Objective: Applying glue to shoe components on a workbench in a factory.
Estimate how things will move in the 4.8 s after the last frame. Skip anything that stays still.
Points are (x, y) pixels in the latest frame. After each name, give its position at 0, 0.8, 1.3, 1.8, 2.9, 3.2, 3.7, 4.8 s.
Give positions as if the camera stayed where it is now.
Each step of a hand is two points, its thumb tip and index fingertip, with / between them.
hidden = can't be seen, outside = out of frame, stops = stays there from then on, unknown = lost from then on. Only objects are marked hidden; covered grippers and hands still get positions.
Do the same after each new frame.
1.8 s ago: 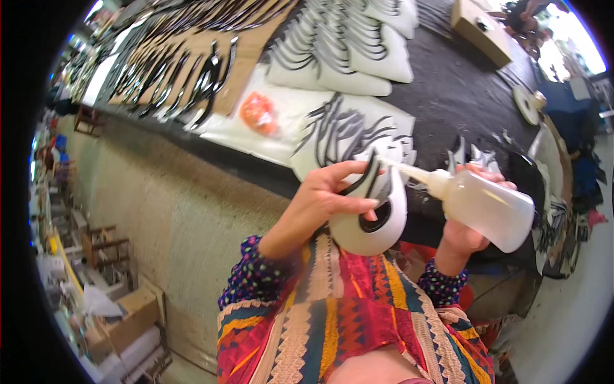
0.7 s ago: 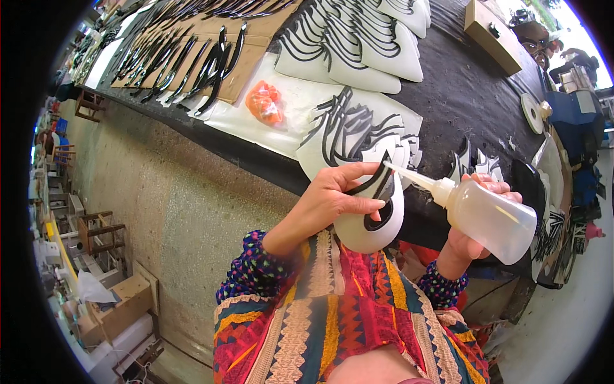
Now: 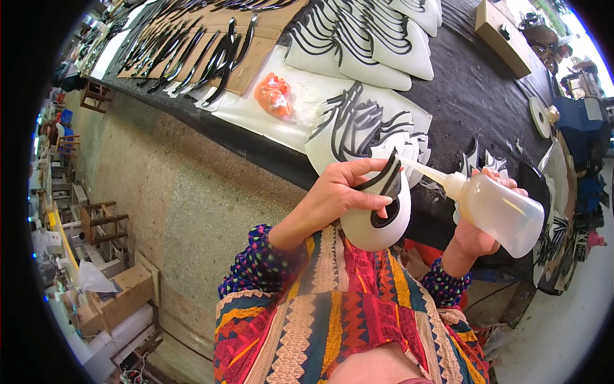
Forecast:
translucent glue squeeze bottle: (495, 209) (497, 210) (496, 218) (496, 217) (488, 214) (487, 206) (499, 142) (476, 135)
white shoe upper with black trim: (377, 215) (378, 215) (380, 219) (379, 220) (374, 209) (373, 204) (367, 138) outside
left hand: (312, 207)/(300, 185) (328, 197)/(326, 185) (385, 201)/(389, 174) (374, 211)/(380, 181) (387, 193)/(398, 163) (401, 192)/(409, 161) (422, 135)/(430, 108) (450, 102)/(458, 92)
right hand: (437, 193)/(437, 162) (477, 213)/(464, 172) (498, 252)/(512, 181) (474, 258)/(496, 187) (475, 267)/(511, 199) (482, 255)/(520, 197) (508, 212)/(530, 167) (513, 185)/(535, 156)

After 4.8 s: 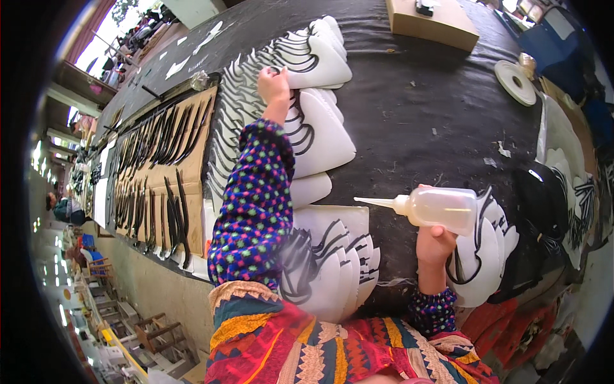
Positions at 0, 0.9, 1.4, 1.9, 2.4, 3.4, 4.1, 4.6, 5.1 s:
translucent glue squeeze bottle: (437, 209) (424, 161) (423, 167) (423, 175) (429, 173) (431, 181) (441, 185) (448, 178) (456, 195)
white shoe upper with black trim: (315, 283) (315, 283) (315, 283) (315, 283) (315, 283) (315, 283) (315, 283) (330, 287) (341, 281)
left hand: (393, 192)/(402, 166) (419, 235)/(440, 205) (381, 242)/(400, 211) (358, 239)/(374, 209) (339, 259)/(357, 228) (322, 71)/(305, 72) (246, 218)/(238, 204) (303, 334)/(300, 331) (305, 334)/(297, 327)
right hand: (493, 253)/(520, 185) (472, 332)/(532, 277) (470, 310)/(523, 253) (459, 310)/(504, 246) (463, 264)/(488, 214) (447, 282)/(470, 232) (389, 256)/(392, 223) (401, 189)/(388, 172) (445, 170)/(427, 151)

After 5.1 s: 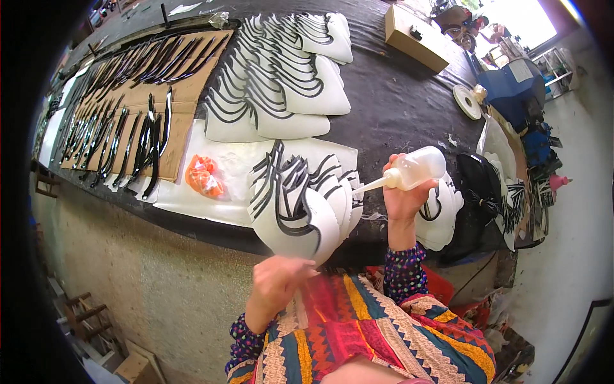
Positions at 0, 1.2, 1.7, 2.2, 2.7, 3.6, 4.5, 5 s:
translucent glue squeeze bottle: (416, 168) (459, 202) (459, 211) (457, 207) (457, 209) (451, 201) (442, 225) (444, 224)
white shoe upper with black trim: (305, 230) (324, 268) (334, 264) (332, 265) stops
left hand: (253, 299)/(244, 291) outside (304, 301)/(276, 291) (273, 306)/(253, 300) (261, 280)/(239, 267) (281, 339)/(276, 340) (328, 255)/(323, 236) (332, 251)/(330, 232)
right hand: (412, 143)/(396, 128) (381, 180)/(360, 167) (378, 195)/(354, 182) (368, 198)/(347, 184) (392, 176)/(370, 159) (378, 217)/(350, 200) (447, 265)/(441, 192) (453, 266)/(456, 193)

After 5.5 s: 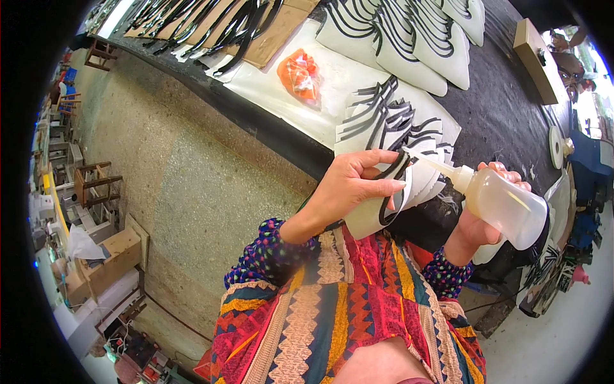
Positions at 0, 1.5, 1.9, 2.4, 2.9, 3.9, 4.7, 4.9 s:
translucent glue squeeze bottle: (503, 205) (520, 157) (517, 164) (516, 165) (515, 169) (518, 185) (508, 174) (502, 161)
white shoe upper with black trim: (377, 205) (385, 189) (406, 196) (408, 200) (400, 188) (404, 188) (387, 158) (393, 156)
left hand: (403, 185)/(405, 163) (417, 88)/(417, 65) (433, 87)/(431, 65) (425, 92)/(420, 67) (394, 102)/(391, 77) (351, 122)/(346, 93) (323, 157)/(321, 139) (321, 161)/(325, 141)
right hand: (482, 263)/(521, 196) (506, 196)/(539, 133) (514, 186)/(539, 125) (503, 200)/(535, 135) (500, 186)/(525, 118) (491, 167)/(503, 82) (474, 165)/(476, 101) (485, 137)/(480, 96)

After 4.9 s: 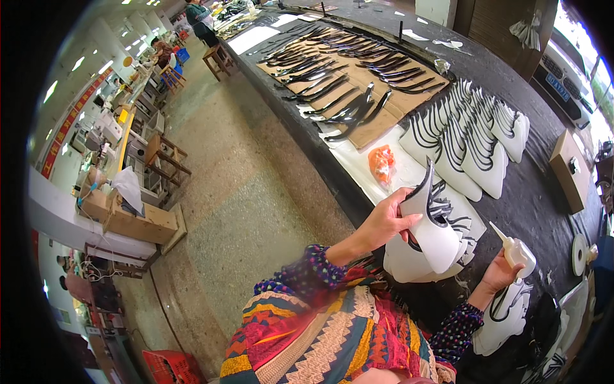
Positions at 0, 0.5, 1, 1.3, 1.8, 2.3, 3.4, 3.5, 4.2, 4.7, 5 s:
translucent glue squeeze bottle: (518, 255) (518, 260) (506, 265) (501, 270) (497, 279) (499, 280) (527, 266) (526, 267) (515, 277) (529, 294) (518, 313)
white shoe upper with black trim: (431, 228) (459, 177) (485, 107) (530, 101) (512, 126) (511, 128) hidden hidden hidden hidden hidden
white shoe upper with black trim: hidden (419, 237) (419, 237) (419, 237) (419, 237) (419, 237) (419, 237) (419, 237) (419, 263) (423, 266) (412, 275)
left hand: (378, 212)/(385, 202) (392, 243)/(402, 213) (425, 228)/(428, 226) (437, 229)/(437, 227) (452, 223)/(444, 221) (446, 249)/(452, 238) (382, 218)/(378, 202) (384, 217)/(380, 201) (401, 174)/(398, 159) (426, 142)/(422, 134) (468, 133)/(463, 123)
right hand: (506, 231)/(510, 200) (502, 238)/(503, 218) (507, 267)/(508, 250) (511, 279)/(514, 264) (514, 301)/(518, 288) (512, 321)/(517, 306) (512, 250)/(511, 232) (512, 248)/(511, 230) (517, 260)/(515, 239) (500, 317)/(504, 292) (495, 329)/(497, 304)

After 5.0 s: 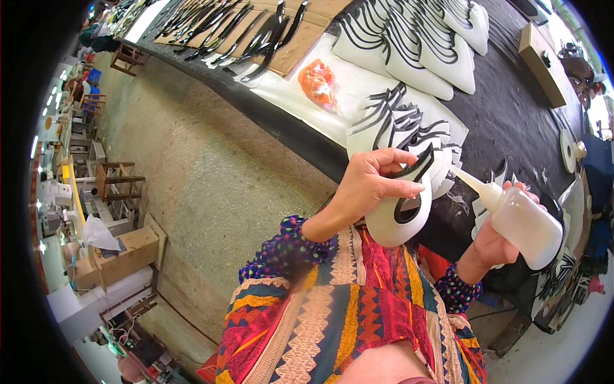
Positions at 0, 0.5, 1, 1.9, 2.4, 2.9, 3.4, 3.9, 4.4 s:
translucent glue squeeze bottle: (524, 225) (517, 234) (516, 229) (512, 228) (512, 228) (509, 228) (511, 228) (509, 236) (509, 235)
white shoe upper with black trim: (399, 211) (396, 214) (396, 217) (392, 217) (388, 218) (387, 216) (391, 211) (397, 211) (397, 214)
left hand: (415, 36)/(405, 26) (408, 81)/(396, 69) (417, 83)/(404, 72) (439, 233)/(438, 213) (441, 251)/(441, 234) (447, 250)/(448, 235) (429, 207)/(430, 184) (415, 192)/(416, 164) (415, 191)/(415, 163)
right hand: (504, 246)/(499, 216) (504, 257)/(498, 225) (504, 258)/(500, 229) (531, 296)/(534, 271) (511, 330)/(516, 306) (504, 328)/(508, 303) (524, 275)/(532, 227) (485, 284)/(529, 224) (487, 280)/(524, 223)

